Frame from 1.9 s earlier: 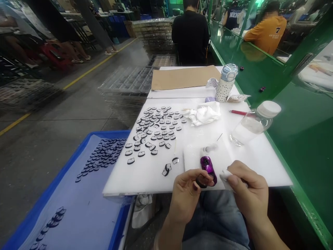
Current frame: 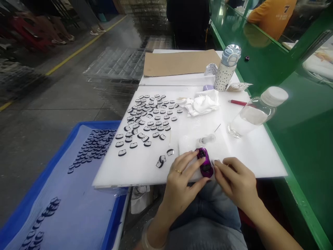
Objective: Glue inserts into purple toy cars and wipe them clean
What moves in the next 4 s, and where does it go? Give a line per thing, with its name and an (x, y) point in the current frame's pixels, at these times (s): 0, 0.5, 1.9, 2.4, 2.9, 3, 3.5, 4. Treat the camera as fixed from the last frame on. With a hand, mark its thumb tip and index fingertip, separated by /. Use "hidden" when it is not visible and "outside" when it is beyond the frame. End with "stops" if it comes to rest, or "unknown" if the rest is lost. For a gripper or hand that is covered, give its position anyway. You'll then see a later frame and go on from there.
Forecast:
purple toy car: hidden hidden hidden hidden (220, 167) (197, 170) (196, 167) (200, 167)
small white wiping tissue: (221, 167) (252, 147) hidden (255, 147) stops
glue syringe: (207, 139) (207, 139) (207, 139) (207, 139) (207, 139) (207, 139) (207, 139) (225, 134)
left hand: (205, 173)/(205, 160) (210, 181)/(204, 164) unknown
right hand: (219, 169)/(214, 166) (241, 151)/(243, 146) unknown

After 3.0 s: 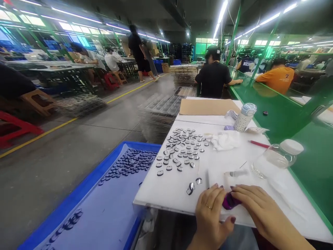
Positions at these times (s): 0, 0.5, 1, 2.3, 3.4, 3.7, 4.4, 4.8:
glue syringe: (237, 174) (237, 174) (253, 171) (276, 198) (276, 203) (277, 207) (281, 224) (282, 225)
left hand: (234, 217)/(227, 191) (225, 215)/(226, 203) (233, 216)/(229, 188) (237, 214)/(231, 190) (240, 213)/(230, 189) (240, 212)/(230, 190) (246, 212)/(230, 189) (246, 213)/(231, 189)
right hand: (251, 204)/(235, 196) (239, 184)/(234, 176) (241, 172)/(235, 176) (311, 194)/(271, 210) (315, 205)/(272, 216) (302, 208)/(273, 220) (270, 212)/(278, 239) (275, 217)/(278, 241)

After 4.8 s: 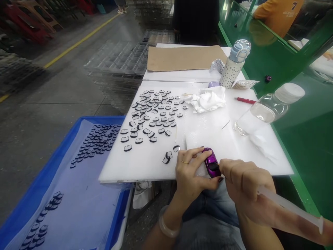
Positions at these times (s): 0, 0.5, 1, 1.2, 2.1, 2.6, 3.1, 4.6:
small white wiping tissue: (263, 146) (263, 146) (263, 146) (263, 146) (263, 146) (263, 146) (263, 146) (324, 135)
glue syringe: (265, 193) (256, 202) (271, 142) (214, 131) stops
thin pick stick: (225, 125) (225, 125) hidden hidden (216, 168) (222, 166) (224, 137) (226, 137)
left hand: (224, 173)/(210, 153) (226, 173)/(211, 154) (224, 174)/(211, 153) (223, 173)/(211, 154) (220, 171)/(210, 154) (222, 173)/(210, 154) (220, 172)/(210, 155) (164, 160)/(163, 158)
right hand: (259, 189)/(255, 200) (237, 192)/(247, 204) (255, 127)/(227, 148) (242, 127)/(222, 124) (224, 172)/(223, 168) (228, 169)/(229, 164) (226, 139)/(224, 139) outside

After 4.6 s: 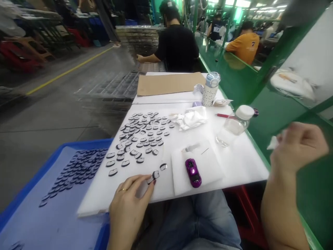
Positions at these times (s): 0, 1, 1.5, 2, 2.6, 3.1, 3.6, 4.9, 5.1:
dark window insert: (151, 179) (185, 181) (188, 179) (186, 180) (189, 182) (190, 183) (195, 180) stops
small white wiping tissue: (274, 142) (261, 137) (260, 120) (258, 152) (202, 175) (207, 172) (212, 178) (211, 179) (210, 176)
clear bottle with white cap: (235, 126) (253, 130) (235, 127) stops
left hand: (151, 180)/(150, 178) (182, 185)/(186, 174) (186, 182)/(190, 171) (183, 181)/(189, 173) (185, 183)/(190, 175) (188, 186)/(192, 177) (195, 181)/(197, 173) (184, 177)/(195, 170) (185, 172)/(193, 167)
right hand: (295, 117)/(285, 126) (276, 118)/(268, 118) (269, 108)/(267, 111) (239, 149)/(244, 146) (203, 175)/(198, 173) (214, 178)/(207, 176) (204, 175)/(203, 174) (201, 173)/(204, 178) (202, 172)/(202, 176)

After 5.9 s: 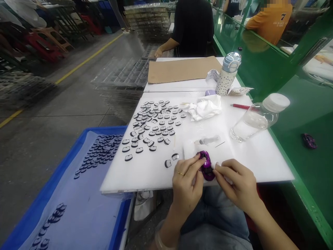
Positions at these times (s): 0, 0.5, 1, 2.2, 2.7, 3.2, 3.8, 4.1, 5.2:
purple toy car: (207, 166) (206, 167) (208, 166) hidden (329, 169) hidden hidden hidden hidden
purple toy car: (309, 141) (309, 141) hidden hidden outside (303, 196) (200, 182) (206, 188) (207, 173)
small white wiping tissue: (224, 174) (223, 171) (223, 171) (253, 153) stops
glue syringe: (209, 140) (209, 140) (209, 140) (209, 140) (209, 140) (209, 140) (209, 140) (210, 146) (244, 191)
left hand: (196, 168)/(206, 159) (202, 169)/(205, 162) (203, 166)/(206, 163) (204, 171)/(206, 160) (202, 170)/(203, 161) (203, 175)/(204, 162) (203, 179)/(204, 173) (209, 191)/(212, 158) (214, 183)/(208, 161)
right hand: (218, 170)/(213, 168) (212, 164)/(215, 170) (211, 166)/(214, 172) unknown

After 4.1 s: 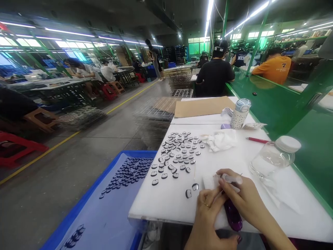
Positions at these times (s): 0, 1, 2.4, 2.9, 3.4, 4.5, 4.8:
purple toy car: (233, 215) (233, 206) (232, 203) (232, 204) (231, 203) stops
glue syringe: (231, 179) (272, 234) (281, 218) (283, 222) hidden outside (226, 181)
thin pick stick: (239, 177) (239, 177) (239, 177) (239, 177) (239, 177) (239, 177) (239, 185)
left hand: (232, 236)/(232, 193) (237, 224)/(229, 195) (237, 221)/(229, 195) (237, 220)/(229, 195) (240, 223)/(229, 195) (241, 220)/(230, 196) (238, 219)/(229, 194)
right hand: (220, 179)/(215, 176) (270, 242)/outside (308, 219)/(276, 234) (277, 222)/(275, 238) unknown

